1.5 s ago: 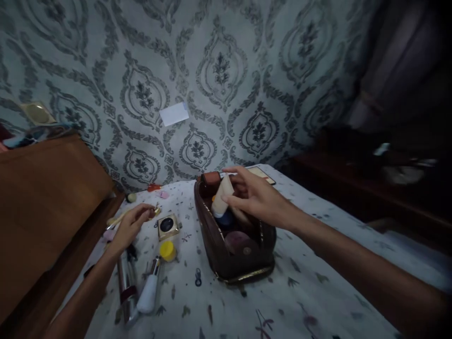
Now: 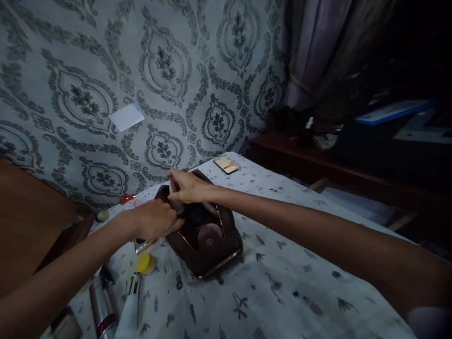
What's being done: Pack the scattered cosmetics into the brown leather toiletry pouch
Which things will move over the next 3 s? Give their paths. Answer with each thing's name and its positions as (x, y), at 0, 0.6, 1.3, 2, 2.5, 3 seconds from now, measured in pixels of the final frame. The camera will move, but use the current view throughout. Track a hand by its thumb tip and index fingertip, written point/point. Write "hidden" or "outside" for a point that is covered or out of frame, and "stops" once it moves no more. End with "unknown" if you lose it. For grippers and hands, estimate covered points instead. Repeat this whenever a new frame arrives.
cream cosmetic tube: (175, 195) (175, 200) (177, 204) (178, 205) (178, 205) (175, 198)
right hand: (171, 197)/(166, 180) (174, 205)/(165, 193) (180, 204)/(172, 195) (167, 201)/(173, 187) (165, 196)/(174, 193) (166, 184)/(173, 187)

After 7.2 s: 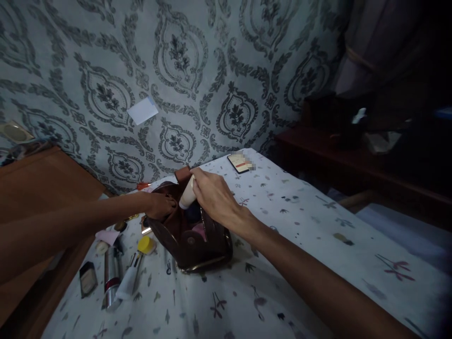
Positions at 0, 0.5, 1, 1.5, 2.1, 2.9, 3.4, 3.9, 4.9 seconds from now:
cream cosmetic tube: (189, 192) (188, 193) (187, 195) (187, 195) (185, 195) (188, 198) (188, 198) (179, 193) (190, 182)
small gold cosmetic bottle: hidden hidden hidden (129, 236) (132, 240) (176, 199) (164, 186) (125, 204) hidden
right hand: (196, 181)/(191, 179) (196, 183)/(190, 178) (194, 182)/(186, 177) (193, 182)/(187, 176) (193, 182)/(184, 179) (194, 185)/(187, 186) (194, 185)/(187, 187) (187, 178)/(179, 180) (202, 165)/(191, 164)

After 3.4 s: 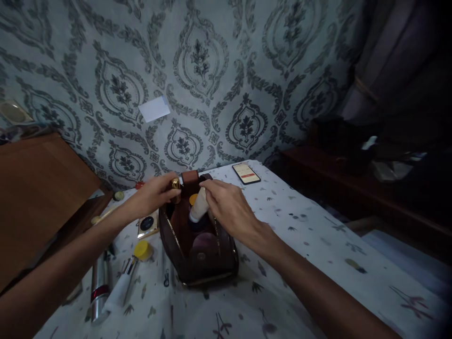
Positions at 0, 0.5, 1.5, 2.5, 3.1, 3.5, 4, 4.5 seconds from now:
cream cosmetic tube: (199, 205) (191, 199) (208, 190) (208, 190) (210, 189) (209, 191) (205, 195) (205, 195)
small gold cosmetic bottle: (175, 189) (133, 206) hidden hidden hidden hidden hidden hidden
left hand: (181, 191)/(179, 190) (139, 195)/(138, 200) (178, 202)/(181, 208) (183, 206)/(185, 205) (183, 200)/(183, 198) (189, 205)/(188, 201) (183, 205)/(183, 205) (184, 208)/(188, 206)
right hand: (208, 192)/(199, 193) (202, 184)/(191, 185) (223, 173)/(210, 170) (225, 173)/(211, 169) (227, 171)/(213, 167) (226, 172)/(211, 168) (220, 176)/(207, 176) (219, 176)/(207, 177)

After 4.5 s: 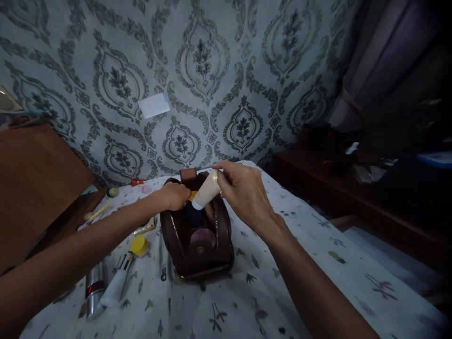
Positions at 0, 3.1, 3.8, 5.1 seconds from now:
right hand: (221, 173)/(209, 173) (180, 204)/(175, 200) (174, 203)/(176, 192) (170, 209)/(171, 196)

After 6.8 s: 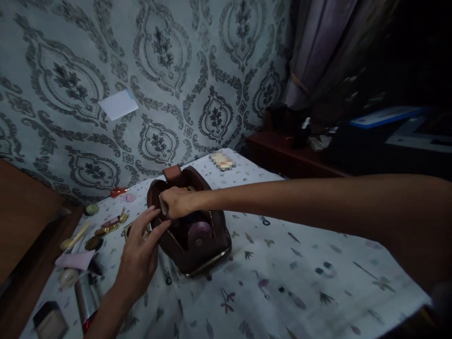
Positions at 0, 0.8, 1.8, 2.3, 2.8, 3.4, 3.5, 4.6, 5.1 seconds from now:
cream cosmetic tube: (164, 205) hidden (170, 221) hidden hidden hidden hidden hidden hidden
curved orange perfume bottle: (118, 192) (118, 192) (118, 192) (118, 192) (118, 192) (118, 192) (118, 192) (102, 216) (115, 281)
left hand: (151, 234)/(170, 223) (152, 237)/(167, 225) (132, 248)/(143, 234) (84, 280)/(97, 274) (89, 247)/(100, 240) (124, 202)/(122, 195) (123, 200)/(122, 194) (107, 215)/(103, 217) (106, 284)/(114, 273)
right hand: (172, 222)/(166, 210) (176, 227)/(168, 219) unknown

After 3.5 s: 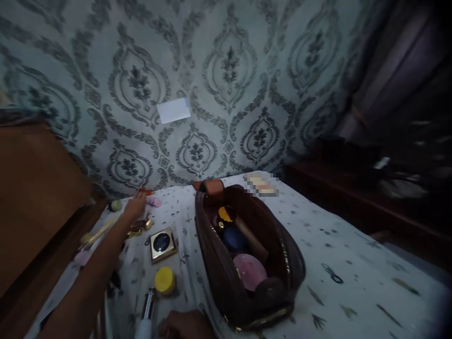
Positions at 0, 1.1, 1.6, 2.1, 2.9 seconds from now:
curved orange perfume bottle: (145, 192) (138, 219) (154, 315) (185, 318) outside
left hand: (150, 203)/(150, 196) (148, 221)/(140, 221) (152, 321)/(153, 301) (179, 333)/(182, 294) outside
right hand: outside/(157, 331) outside outside/(167, 298) outside/(196, 331) outside

